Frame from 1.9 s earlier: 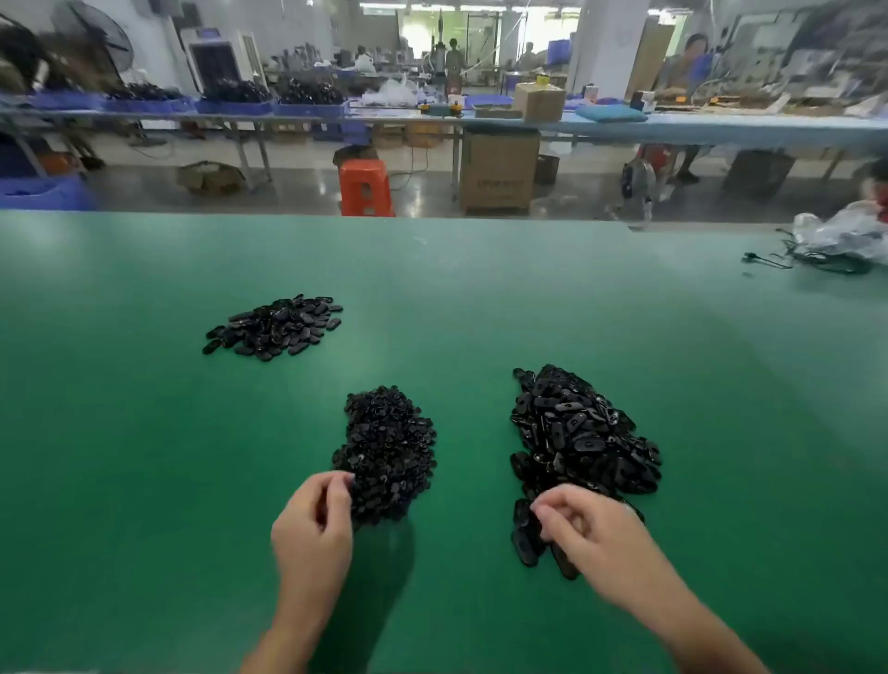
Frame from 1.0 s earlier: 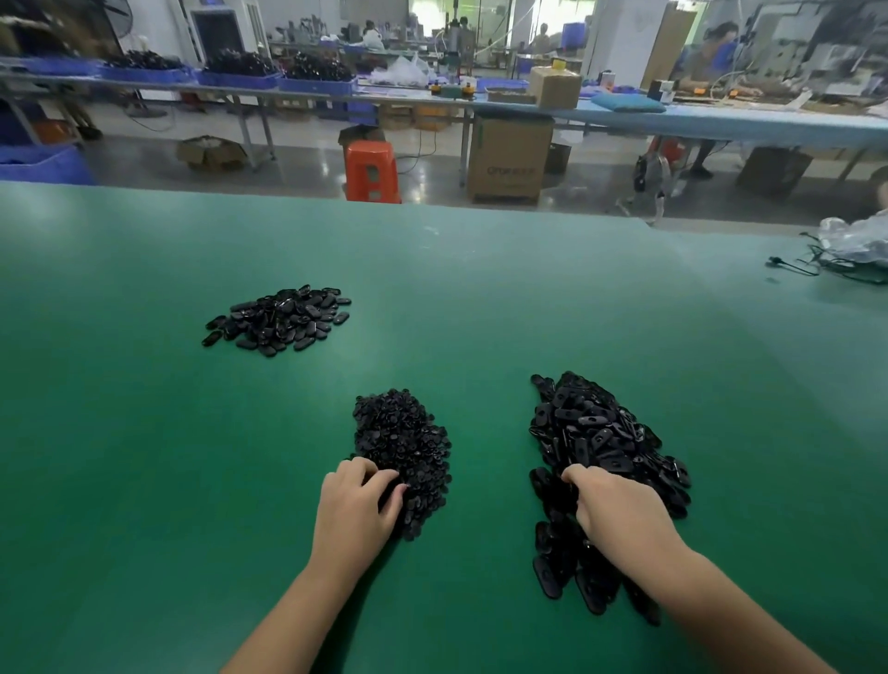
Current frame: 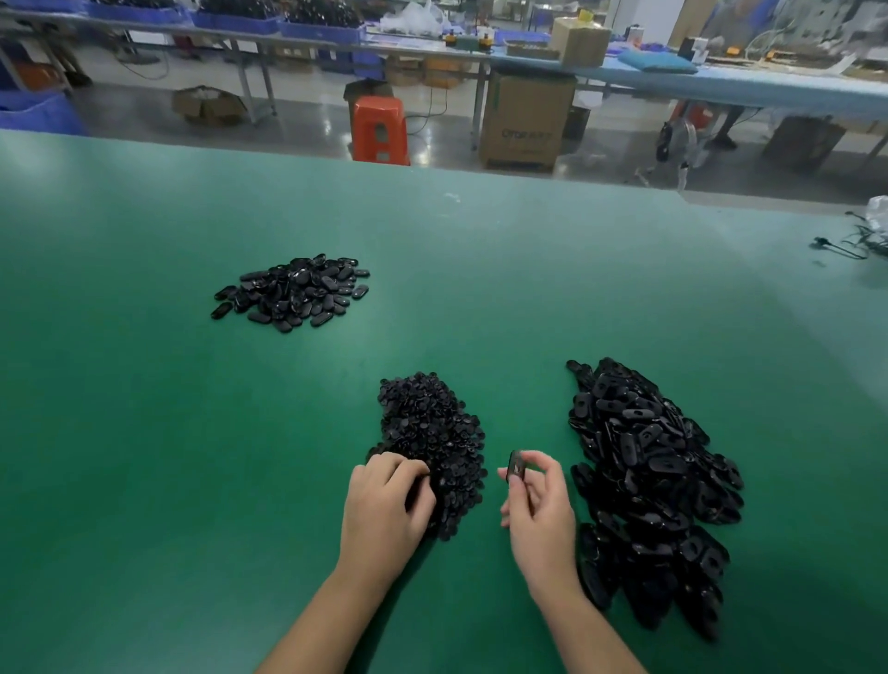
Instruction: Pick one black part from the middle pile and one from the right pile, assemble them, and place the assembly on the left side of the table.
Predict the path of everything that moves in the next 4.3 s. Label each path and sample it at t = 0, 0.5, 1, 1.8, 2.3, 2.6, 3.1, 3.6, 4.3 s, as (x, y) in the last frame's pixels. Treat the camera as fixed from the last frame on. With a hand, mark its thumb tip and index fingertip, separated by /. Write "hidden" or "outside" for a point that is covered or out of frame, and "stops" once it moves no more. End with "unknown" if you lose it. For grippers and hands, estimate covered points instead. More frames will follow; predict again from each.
left hand: (422, 481)/(423, 477) (456, 474)/(453, 487) (492, 494)/(499, 483) (504, 483)/(509, 480) (505, 482)/(512, 473) (504, 480)/(511, 471) (498, 481)/(505, 460) (493, 480)/(499, 470) (510, 476)/(522, 468)
right hand: (514, 480)/(514, 460) (515, 472)/(515, 468) (533, 471)/(524, 466) (533, 473)/(518, 457) (529, 476)/(512, 462) (531, 477)/(514, 461) (529, 477)/(513, 459) (531, 473)/(517, 455) (524, 476)/(515, 460)

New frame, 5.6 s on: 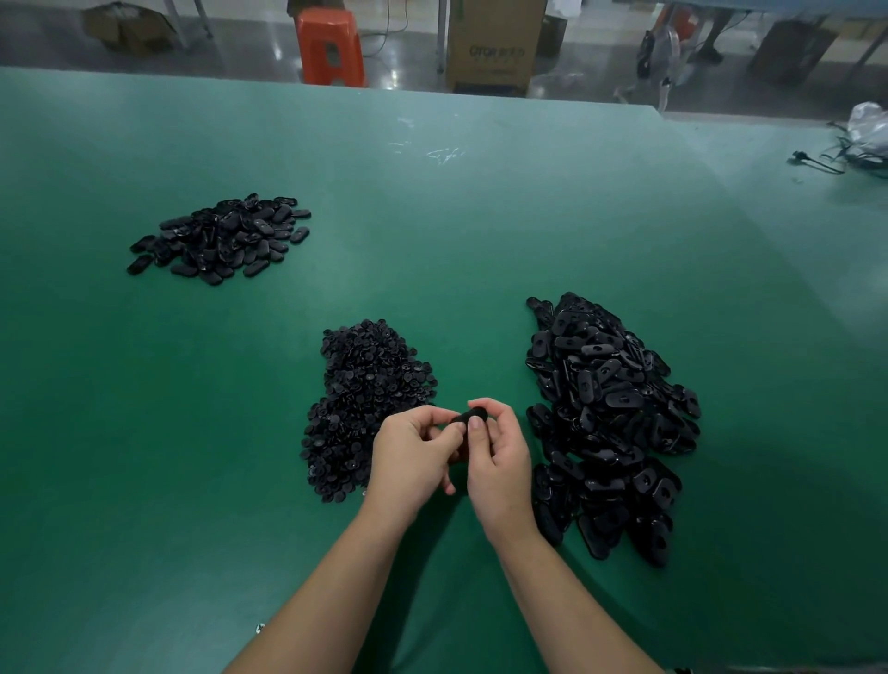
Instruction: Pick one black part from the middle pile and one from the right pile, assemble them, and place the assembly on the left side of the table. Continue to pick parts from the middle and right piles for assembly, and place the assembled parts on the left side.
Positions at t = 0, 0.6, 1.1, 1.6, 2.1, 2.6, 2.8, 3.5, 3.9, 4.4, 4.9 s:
black oval plastic shell: (470, 417) (474, 415) (478, 414) (476, 416) (282, 368) (236, 372) (217, 373) stops
left hand: (460, 423)/(464, 426) (459, 419)/(466, 422) (470, 415)/(472, 422) (457, 418)/(467, 424) (281, 372)/(278, 374) (262, 359)/(249, 347) (340, 397)/(329, 387) (372, 426)/(356, 411) (371, 421)/(363, 420) (373, 420)/(362, 428) (362, 413)/(355, 416)
right hand: (473, 421)/(467, 409) (476, 419)/(470, 410) (479, 418)/(474, 408) (472, 422)/(467, 410) (468, 418)/(452, 413) (460, 423)/(445, 424) (460, 424)/(444, 426) (541, 408)/(564, 391) (545, 411)/(561, 396) (571, 375)/(575, 383) (488, 396)/(498, 362)

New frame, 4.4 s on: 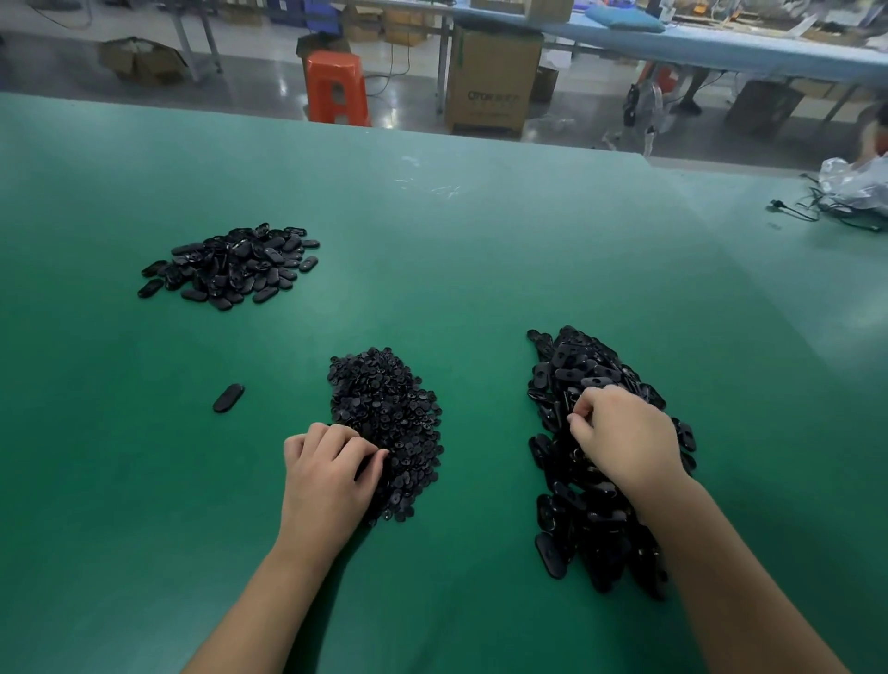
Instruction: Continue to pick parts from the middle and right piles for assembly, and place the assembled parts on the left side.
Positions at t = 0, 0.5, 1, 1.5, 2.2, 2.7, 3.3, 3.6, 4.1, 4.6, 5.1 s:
black oval plastic shell: hidden (491, 418) (465, 439) (467, 433) (485, 439) (474, 441) stops
left hand: (381, 447)/(369, 456) (371, 441)/(362, 443) (368, 442)/(363, 440) (409, 430)/(410, 423) (452, 451)/(458, 446) (458, 452)/(461, 451) (454, 443)/(456, 443) (456, 441)/(454, 435) (454, 445)/(457, 448) (453, 446)/(469, 447) (455, 443)/(471, 447)
right hand: (573, 407)/(577, 415) (495, 426)/(505, 392) (465, 447)/(468, 443) (474, 446)/(462, 430) (478, 442)/(475, 444) (473, 449)/(471, 429) (468, 451)/(460, 434) (468, 450)/(462, 437) (464, 449)/(461, 435) (470, 451)/(469, 437) (470, 450)/(463, 433)

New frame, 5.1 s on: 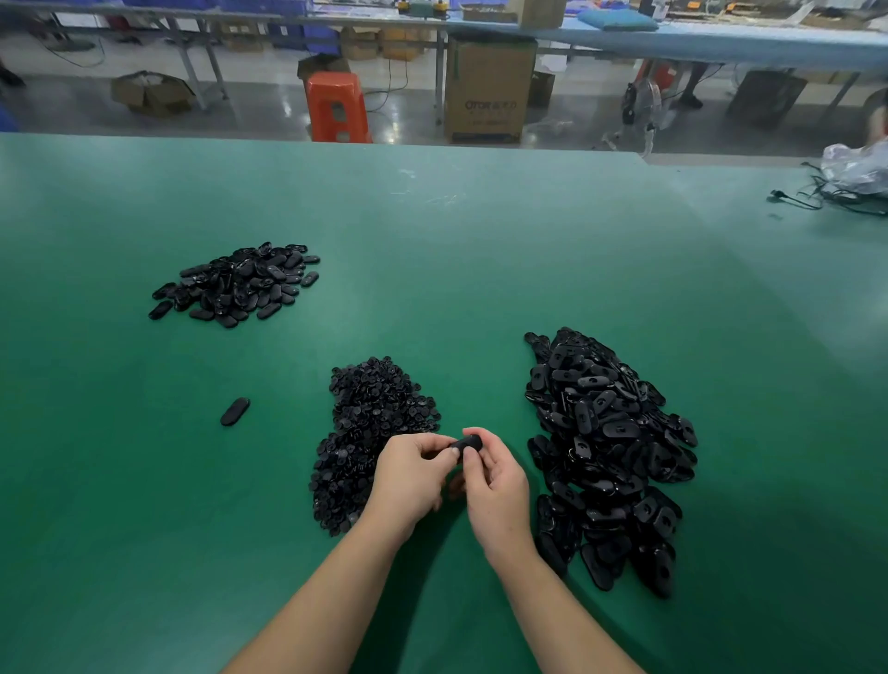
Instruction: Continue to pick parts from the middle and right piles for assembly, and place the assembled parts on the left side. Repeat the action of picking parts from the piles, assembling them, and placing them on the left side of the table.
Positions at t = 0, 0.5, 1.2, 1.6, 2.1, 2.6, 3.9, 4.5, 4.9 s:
black oval plastic shell: (468, 443) (471, 444) (472, 444) (472, 444) (475, 444) (474, 445) (248, 406) (229, 406) (229, 406)
left hand: (452, 447)/(467, 450) (458, 447)/(472, 454) (458, 446)/(476, 453) (456, 448)/(472, 452) (461, 446)/(472, 452) (457, 447)/(469, 446) (258, 434)/(246, 420) (331, 434)/(327, 425) (354, 443)/(342, 433)
right hand: (468, 454)/(459, 437) (469, 454)/(462, 439) (469, 452)/(463, 438) (469, 452)/(462, 437) (470, 449)/(463, 440) (470, 451)/(464, 443) (464, 451)/(451, 455) (459, 455)/(448, 459) (466, 443)/(458, 445)

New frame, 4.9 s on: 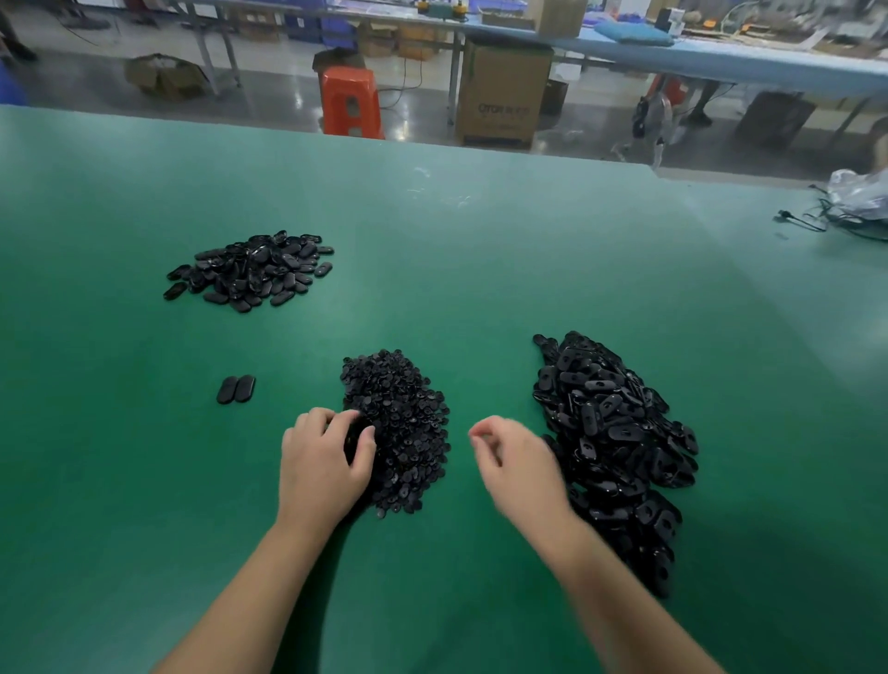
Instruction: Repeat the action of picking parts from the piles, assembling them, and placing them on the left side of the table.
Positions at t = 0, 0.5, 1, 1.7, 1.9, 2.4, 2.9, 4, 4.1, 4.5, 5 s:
black oval plastic shell: hidden hidden hidden (472, 419) (488, 421) (478, 431) stops
left hand: (365, 431)/(352, 421) (373, 434)/(360, 423) (365, 437)/(365, 435) (356, 431)/(357, 429) (350, 425)/(351, 426) (347, 429)/(352, 419) (343, 431)/(351, 413) (456, 435)/(456, 433) (457, 434)/(458, 433) (463, 434)/(471, 436) (471, 434)/(468, 426)
right hand: (475, 437)/(467, 438) (582, 412)/(557, 401) (566, 406)/(566, 399) (479, 424)/(478, 405) (492, 430)/(491, 423) (482, 441)/(472, 430) (472, 443)/(483, 426) (494, 436)/(480, 433) (492, 436)/(478, 433) (489, 440)/(475, 433) (480, 444)/(476, 436)

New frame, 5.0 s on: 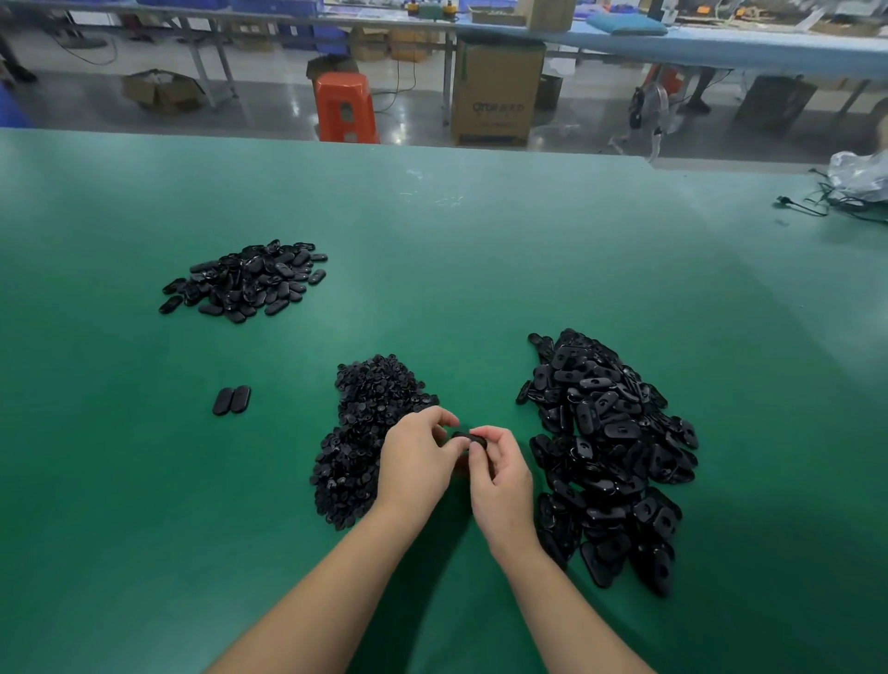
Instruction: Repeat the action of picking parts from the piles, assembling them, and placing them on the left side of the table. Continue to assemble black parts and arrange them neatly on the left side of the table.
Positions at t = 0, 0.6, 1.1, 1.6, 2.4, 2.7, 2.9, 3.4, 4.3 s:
black oval plastic shell: (472, 441) (475, 444) (475, 444) (476, 444) (279, 401) (276, 407) (279, 401) (255, 398) (255, 398)
left hand: (464, 437)/(460, 429) (459, 444)/(460, 447) (462, 449)/(457, 454) (457, 446)/(460, 452) (272, 408)/(270, 407) (260, 409)/(255, 398) (275, 423)/(283, 414) (339, 413)/(341, 412) (349, 428)/(350, 425)
right hand: (474, 447)/(469, 439) (473, 447)/(466, 442) (472, 449)/(463, 442) (469, 448)/(466, 441) (468, 440)/(466, 434) (465, 440)/(467, 431) (464, 441)/(465, 434) (462, 447)/(458, 439) (543, 396)/(520, 383)

